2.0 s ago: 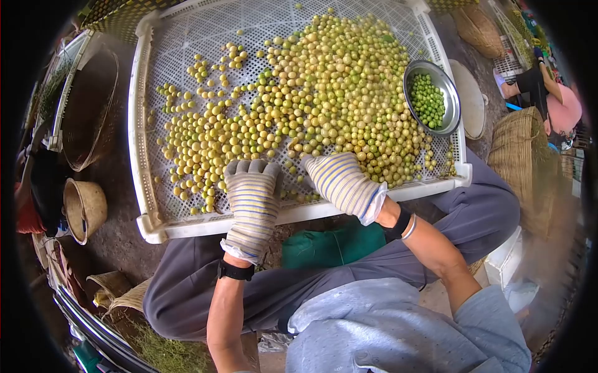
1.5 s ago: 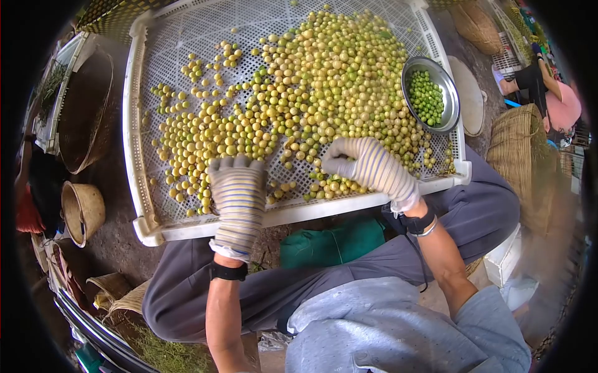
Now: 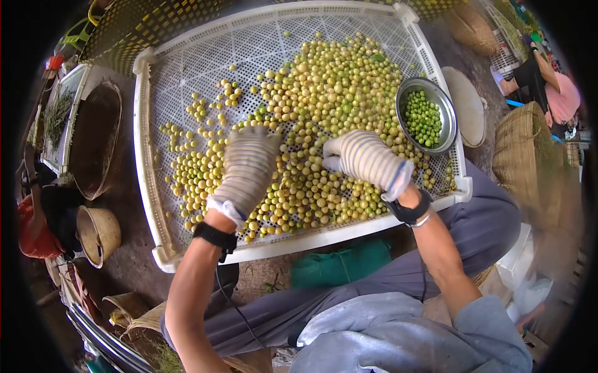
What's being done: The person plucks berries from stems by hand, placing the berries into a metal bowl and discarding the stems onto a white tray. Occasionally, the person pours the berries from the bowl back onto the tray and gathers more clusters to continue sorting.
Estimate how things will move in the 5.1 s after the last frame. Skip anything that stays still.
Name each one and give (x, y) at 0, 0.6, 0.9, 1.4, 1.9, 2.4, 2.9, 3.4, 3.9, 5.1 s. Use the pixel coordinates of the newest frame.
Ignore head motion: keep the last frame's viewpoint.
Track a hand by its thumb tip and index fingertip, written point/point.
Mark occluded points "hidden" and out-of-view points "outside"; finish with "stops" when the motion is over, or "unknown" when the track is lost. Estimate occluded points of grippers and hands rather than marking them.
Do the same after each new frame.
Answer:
pile of yellow-green berries: (304, 140) (306, 134) (311, 133) (313, 132) (294, 145) (292, 151) (298, 147) (299, 146) (304, 150) (304, 150)
left hand: (265, 156)/(269, 145) (289, 137)/(285, 130) (306, 139)/(297, 130) (290, 176)/(289, 173) (290, 277)/(291, 268) (271, 197)/(275, 194) (260, 183)/(259, 179) (271, 187)/(270, 179) (269, 188)/(265, 176) (283, 208)/(289, 197)
right hand: (326, 156)/(332, 150) (328, 124)/(330, 121) (345, 135)/(347, 129) (319, 129)/(320, 131) (303, 137)/(306, 137) (320, 138)/(323, 137) (344, 258)/(351, 252) (374, 181)/(377, 162) (321, 205)/(314, 182) (318, 191)/(315, 174)

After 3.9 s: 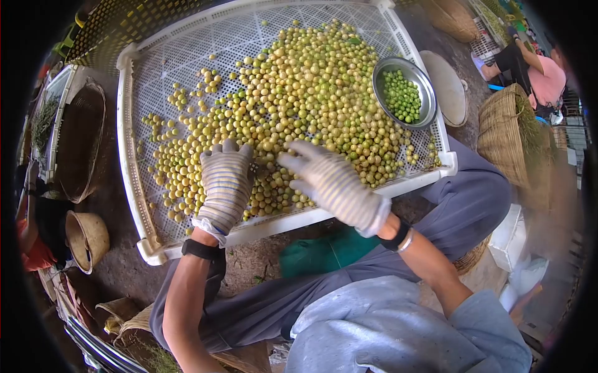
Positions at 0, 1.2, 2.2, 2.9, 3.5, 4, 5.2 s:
pile of yellow-green berries: (282, 126) (282, 126) (279, 126) (298, 114) (295, 117) (289, 120) (302, 112)
left hand: (250, 170)/(245, 156) (264, 187)/(269, 173) (236, 136)/(233, 131) (297, 156)/(299, 147) (336, 241)/(339, 232) (335, 254)/(331, 240) (321, 140)/(322, 132)
right hand: (302, 180)/(293, 156) (299, 168)/(295, 152) (278, 166)/(281, 161) (304, 156)/(303, 137) (291, 180)/(288, 148) (341, 124)/(338, 116) (381, 129)/(380, 128)

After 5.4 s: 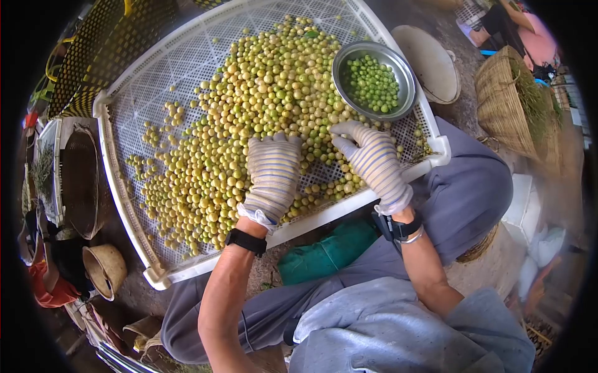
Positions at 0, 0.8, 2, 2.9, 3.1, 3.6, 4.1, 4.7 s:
pile of yellow-green berries: (260, 131) (256, 138) (254, 145) (267, 120) (257, 122) (236, 127) (232, 125) (240, 127)
left hand: (286, 155)/(287, 149) (236, 199)/(236, 192) (289, 218)/(289, 209) (213, 145)/(219, 102) (211, 157)/(210, 115) (226, 157)/(229, 138) (239, 183)/(249, 164) (227, 145)/(228, 133)
right hand: (335, 139)/(336, 130) (319, 148)/(320, 140) (342, 114)/(347, 105) (252, 156)/(234, 142) (270, 160)/(251, 142) (274, 112)/(269, 109) (265, 115)/(260, 107) (268, 118)/(270, 112)

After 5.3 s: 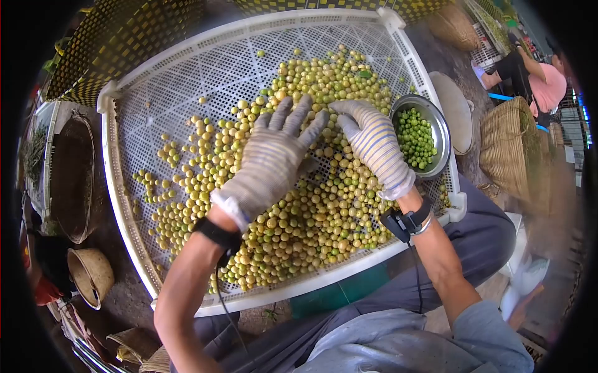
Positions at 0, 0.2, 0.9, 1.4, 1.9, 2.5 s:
left hand: (306, 158)/(318, 117) (299, 173)/(301, 125) (279, 180)/(280, 152) (277, 117)/(293, 91) (243, 129)/(248, 122) (286, 80)/(276, 76)
right hand: (341, 117)/(337, 110) (351, 102)/(349, 101) (305, 140)/(306, 136) (298, 140)/(299, 135) (314, 90)/(315, 92) (334, 86)/(327, 88)

